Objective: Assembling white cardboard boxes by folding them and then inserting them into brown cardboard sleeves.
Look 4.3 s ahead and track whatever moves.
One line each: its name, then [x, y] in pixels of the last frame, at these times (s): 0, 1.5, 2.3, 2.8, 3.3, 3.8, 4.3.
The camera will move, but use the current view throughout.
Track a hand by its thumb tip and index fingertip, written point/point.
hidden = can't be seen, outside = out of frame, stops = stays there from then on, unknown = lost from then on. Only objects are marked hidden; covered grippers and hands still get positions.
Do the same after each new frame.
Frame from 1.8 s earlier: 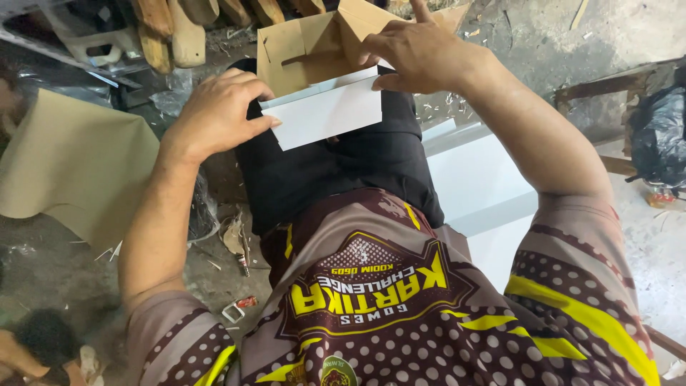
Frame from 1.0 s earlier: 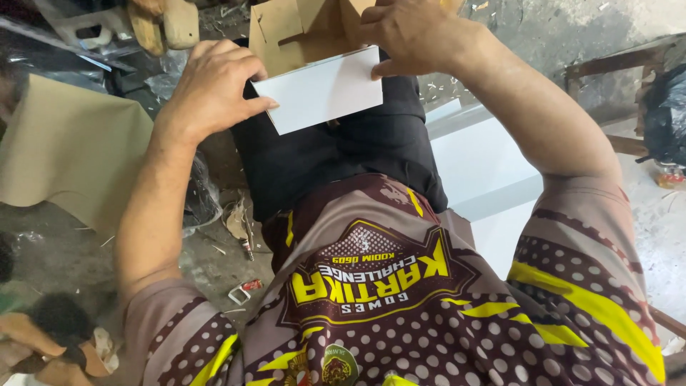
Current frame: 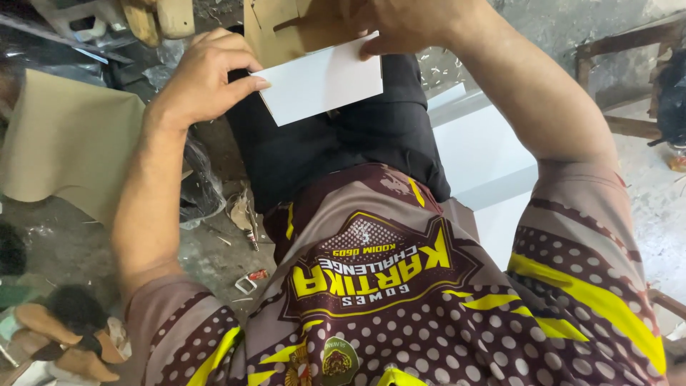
white cardboard box with hinged lid: [315, 49] [310, 57] [305, 47] [309, 42] [299, 55] [309, 55] [312, 52]
left hand: [266, 84]/[259, 79] [239, 98]/[238, 83] [411, 97]/[403, 92] [404, 97]/[407, 96] [407, 91]/[397, 95] [416, 98]/[410, 96] outside
right hand: [363, 51]/[363, 31] [421, 49]/[414, 49] [415, 73]/[419, 81] [411, 76]/[414, 73] outside outside [408, 0]/outside

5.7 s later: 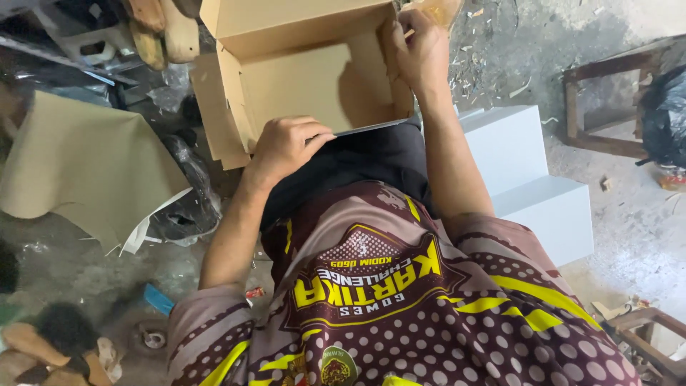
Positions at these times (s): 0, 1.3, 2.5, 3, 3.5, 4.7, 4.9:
white cardboard box with hinged lid: [313, 73] [313, 73] [278, 93] [308, 84] stops
left hand: [332, 135]/[327, 137] [205, 64]/[213, 55] [208, 143]/[224, 156] [261, 136]/[273, 145] [248, 130]/[261, 138] [319, 53]/[310, 60] [322, 51]/[301, 66]
right hand: [399, 26]/[397, 27] [303, 160]/[308, 139] [319, 85]/[311, 74] [357, 55]/[357, 62] [360, 46]/[353, 38] [348, 93]/[368, 88] [342, 67]/[363, 29]

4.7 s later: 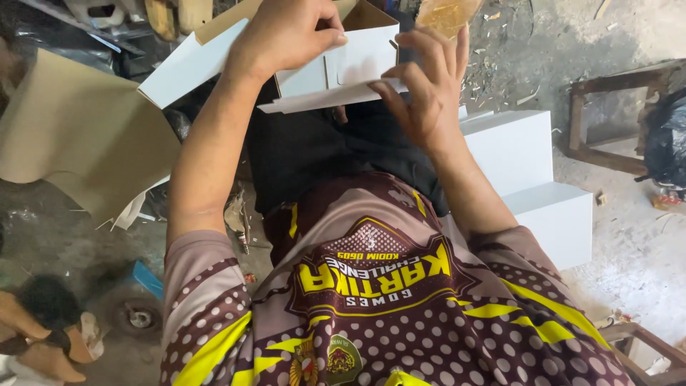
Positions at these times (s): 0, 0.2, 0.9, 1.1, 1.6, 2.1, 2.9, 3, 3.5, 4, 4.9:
white cardboard box with hinged lid: [327, 59] [329, 63] [336, 59] [337, 57] [335, 57] [335, 61] [327, 58] [322, 58] [311, 57] [324, 52] [332, 55]
left hand: [343, 36]/[332, 42] [346, 34]/[322, 48] [348, 37]/[330, 39] [350, 35]/[331, 38] [353, 37]/[334, 39] [352, 40]/[334, 41] [319, 15]/[320, 23] [265, 52]/[274, 52] [278, 100]/[256, 77] [285, 88]/[262, 69] [285, 91]/[276, 73]
right hand: [371, 79]/[392, 76] [366, 52]/[392, 14] [397, 69]/[413, 56] [398, 67]/[412, 54] [394, 67]/[394, 56] [396, 69]/[393, 60] [378, 56]/[383, 17] [378, 56]/[385, 19] [373, 54]/[380, 21] [375, 53]/[383, 19] [397, 75]/[398, 61]

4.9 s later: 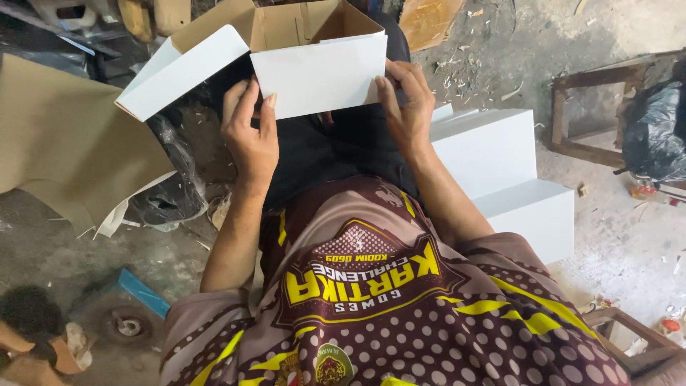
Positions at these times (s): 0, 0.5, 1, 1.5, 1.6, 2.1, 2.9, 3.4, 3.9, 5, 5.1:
left hand: [269, 96]/[259, 78] [267, 127]/[250, 106] [267, 108]/[259, 97] [262, 101]/[260, 96] [264, 103]/[248, 82] [262, 103]/[259, 82] [263, 91]/[258, 87] [268, 97]/[260, 78] [260, 94]/[258, 94] [265, 80]/[257, 49] [266, 78]/[257, 48]
right hand: [382, 78]/[383, 64] [393, 105]/[403, 83] [387, 91]/[393, 80] [389, 83]/[387, 77] [388, 85]/[389, 78] [390, 83]/[393, 59] [385, 78]/[390, 61] [380, 81]/[385, 62] [383, 78]/[380, 66] [376, 56]/[372, 32] [376, 54]/[373, 28]

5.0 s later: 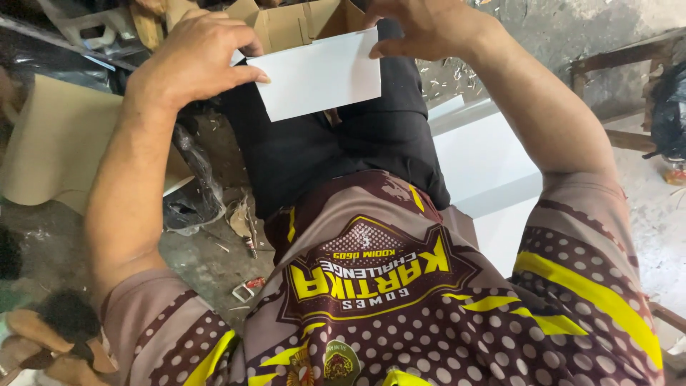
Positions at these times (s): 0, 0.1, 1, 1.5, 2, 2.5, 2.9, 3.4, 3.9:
white cardboard box with hinged lid: [316, 59] [315, 58] [311, 61] [298, 57] [338, 44] [323, 67] [313, 65] [308, 60] [315, 61]
left hand: [265, 83]/[256, 54] [266, 81]/[256, 52] [266, 86]/[249, 71] [248, 78]/[220, 54] [284, 88]/[252, 50] [242, 96]/[244, 78] [250, 135]/[245, 133] [243, 131]/[245, 137] [246, 133]/[248, 139]
right hand: [374, 51]/[369, 28] [373, 49]/[370, 24] [366, 64]/[370, 37] [365, 89]/[374, 67] [300, 145]/[306, 138] [328, 132]/[330, 133] [317, 131]/[321, 130] [249, 141]/[252, 140] [257, 142]/[259, 143]

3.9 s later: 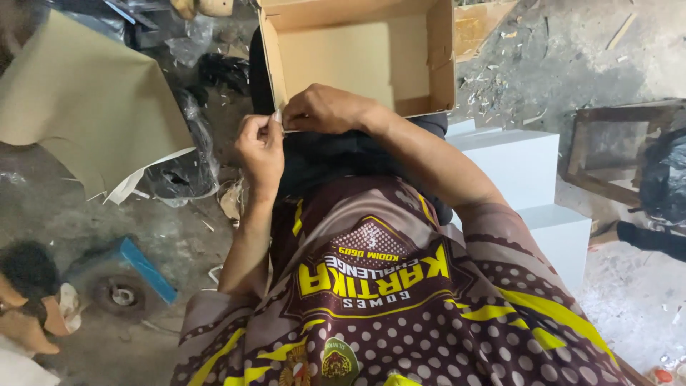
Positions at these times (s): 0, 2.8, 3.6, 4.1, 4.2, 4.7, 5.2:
white cardboard box with hinged lid: [359, 59] [351, 59] [355, 61] [359, 59] [361, 63] [369, 67] [364, 72]
left hand: [275, 116]/[275, 122] outside outside [264, 30]/[255, 15] [267, 34]/[262, 6] [255, 39]/[266, 15] [277, 80]/[257, 28]

